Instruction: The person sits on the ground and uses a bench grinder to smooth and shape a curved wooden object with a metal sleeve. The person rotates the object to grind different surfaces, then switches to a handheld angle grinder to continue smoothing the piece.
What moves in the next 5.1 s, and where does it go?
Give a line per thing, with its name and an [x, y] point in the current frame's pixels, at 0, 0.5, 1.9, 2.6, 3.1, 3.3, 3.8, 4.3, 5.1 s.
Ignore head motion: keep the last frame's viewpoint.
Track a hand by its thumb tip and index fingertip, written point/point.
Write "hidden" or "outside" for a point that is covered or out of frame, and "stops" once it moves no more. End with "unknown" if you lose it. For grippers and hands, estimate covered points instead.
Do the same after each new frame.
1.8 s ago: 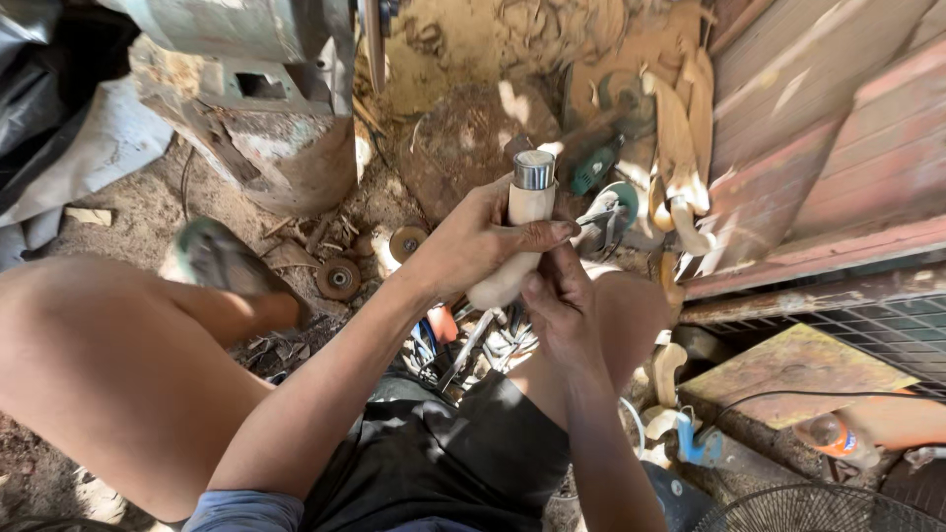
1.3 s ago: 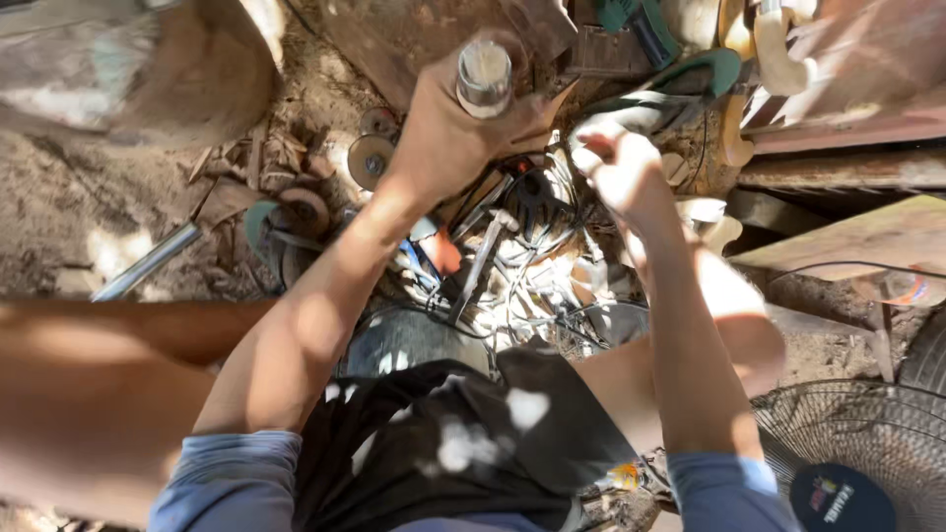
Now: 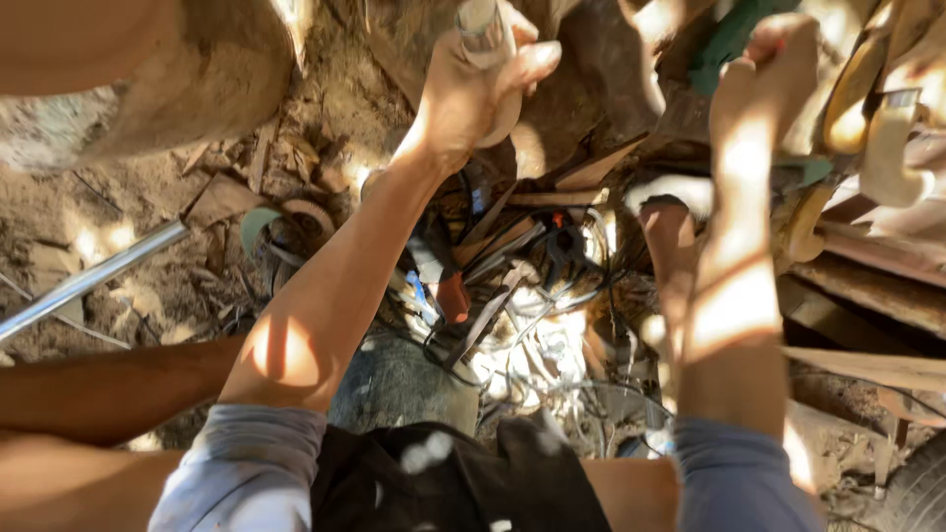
curved wooden handle with metal sleeve: [492, 71] [536, 141] [510, 235] [508, 270] [414, 289] [383, 292] [371, 337] [401, 408] [494, 307]
orange and black angle grinder: [426, 254] [426, 254] [426, 254] [426, 254] [420, 258] [421, 269] [426, 367] outside [570, 414]
small claw hammer: [485, 316] [485, 316] [555, 316] [542, 343] [532, 331] stops
left hand: [546, 57]/[537, 56] [591, 138]/[546, 144] [574, 245]/[569, 207] [555, 292]/[572, 240] [435, 277]/[428, 235] [399, 302]/[404, 271] [393, 341]/[426, 297] [389, 410]/[461, 343] [520, 366]/[505, 308]
right hand: [754, 57]/[765, 28] [502, 272]/[528, 276] [544, 291]/[550, 289] [521, 312]/[532, 307] [464, 240]/[460, 229] [436, 213]/[427, 204] [501, 267]/[485, 261] [624, 351]/[604, 278] [639, 259]/[632, 252]

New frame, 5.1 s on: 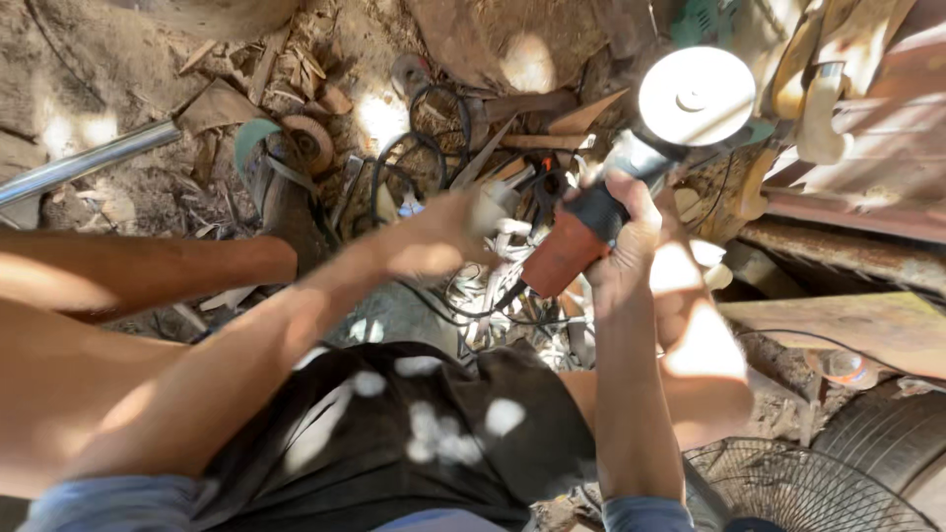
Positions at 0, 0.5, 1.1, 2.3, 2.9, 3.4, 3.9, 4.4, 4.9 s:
curved wooden handle with metal sleeve: [480, 211] [453, 27] [450, 22] [447, 22] [453, 28] [454, 28] [451, 38] [484, 76] [482, 303]
orange and black angle grinder: [613, 192] [579, 29] [472, 43] [446, 31] [443, 4] outside outside [610, 46] [506, 181]
left hand: [499, 266]/[487, 218] [465, 42]/outside outside outside outside/[425, 13] outside/[433, 17] [441, 2]/[446, 28] [525, 105]/[481, 86] [487, 326]/[490, 282]
right hand: [619, 177]/[610, 175] [572, 168]/[600, 133] [526, 147]/[553, 108] [525, 138]/[548, 100] [534, 127]/[552, 96] [531, 123]/[534, 114] [543, 113]/[562, 123] [589, 153]/[596, 146] [500, 195]/[486, 193]

